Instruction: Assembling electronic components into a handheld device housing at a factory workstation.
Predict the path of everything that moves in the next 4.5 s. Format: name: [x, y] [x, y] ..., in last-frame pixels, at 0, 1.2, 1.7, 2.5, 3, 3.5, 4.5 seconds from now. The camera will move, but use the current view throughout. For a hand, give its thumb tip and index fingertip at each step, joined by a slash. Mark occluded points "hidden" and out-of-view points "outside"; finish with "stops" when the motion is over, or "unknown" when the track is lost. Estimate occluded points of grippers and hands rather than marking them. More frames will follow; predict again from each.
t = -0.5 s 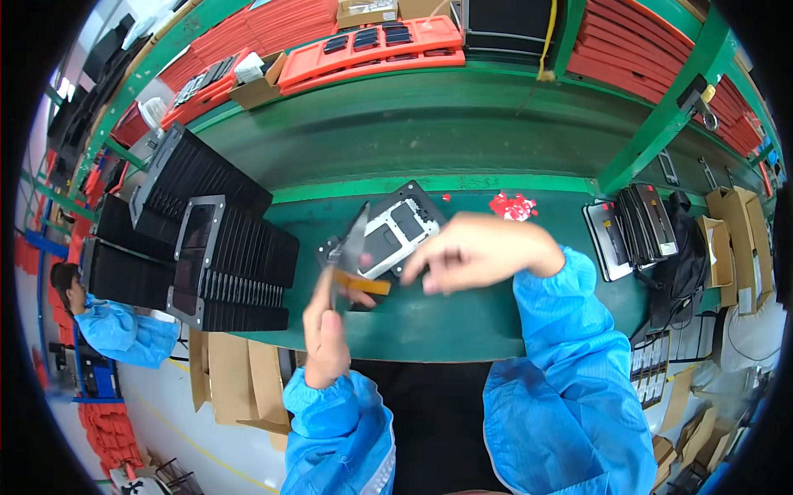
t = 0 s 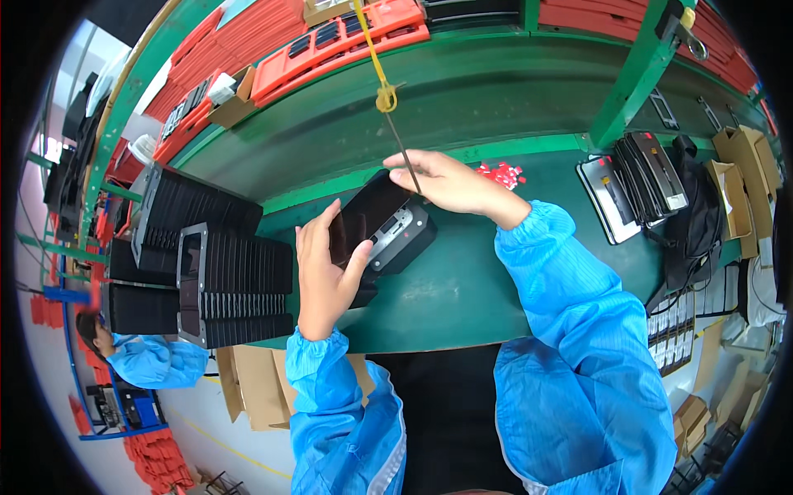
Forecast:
black display panel with orange ribbon cable: [368, 218] [371, 236] [373, 239] [383, 234] [252, 265] [200, 277] [200, 277]
dark gray device housing frame: [387, 235] [373, 237] [374, 241] [381, 235] [250, 266] [200, 277] [200, 277]
thin metal tool on yellow elastic cord: [398, 139] [398, 139] [464, 182] [392, 298] [401, 264] [388, 132] [487, 84]
left hand: [365, 247]/[336, 204] [339, 279]/[306, 238] [352, 290]/[326, 244] [369, 295]/[337, 244] [271, 313]/[218, 281] [227, 354]/[188, 333] [325, 170]/[352, 174]
right hand: [391, 177]/[384, 165] [396, 208]/[391, 178] [452, 121]/[416, 174] [388, 318]/[411, 303] [403, 221]/[441, 261] [437, 160]/[413, 175] [419, 163]/[414, 175]

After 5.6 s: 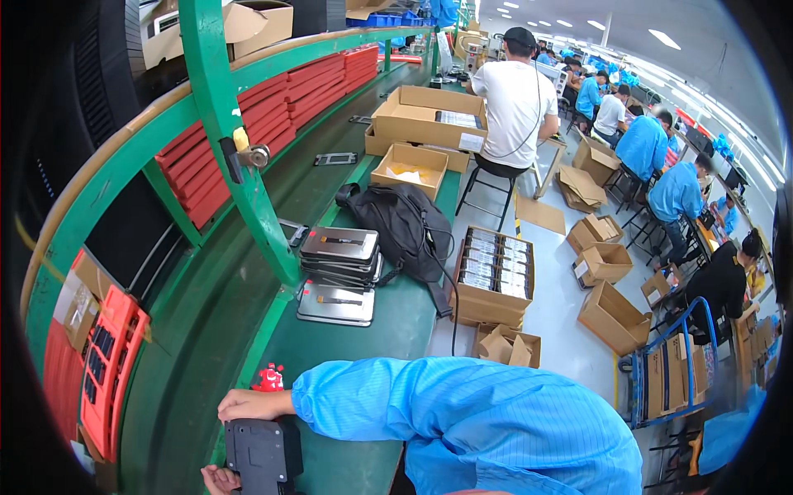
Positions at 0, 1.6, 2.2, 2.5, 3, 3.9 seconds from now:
left hand: [199, 467]/[214, 469] [197, 469]/[209, 468] [196, 467]/[209, 465] [216, 461]/[226, 461] outside outside
right hand: [218, 416]/[231, 425] [219, 416]/[237, 424] [219, 414]/[233, 425] [237, 412]/[242, 418] [217, 349]/[223, 368] [220, 303]/[221, 323]

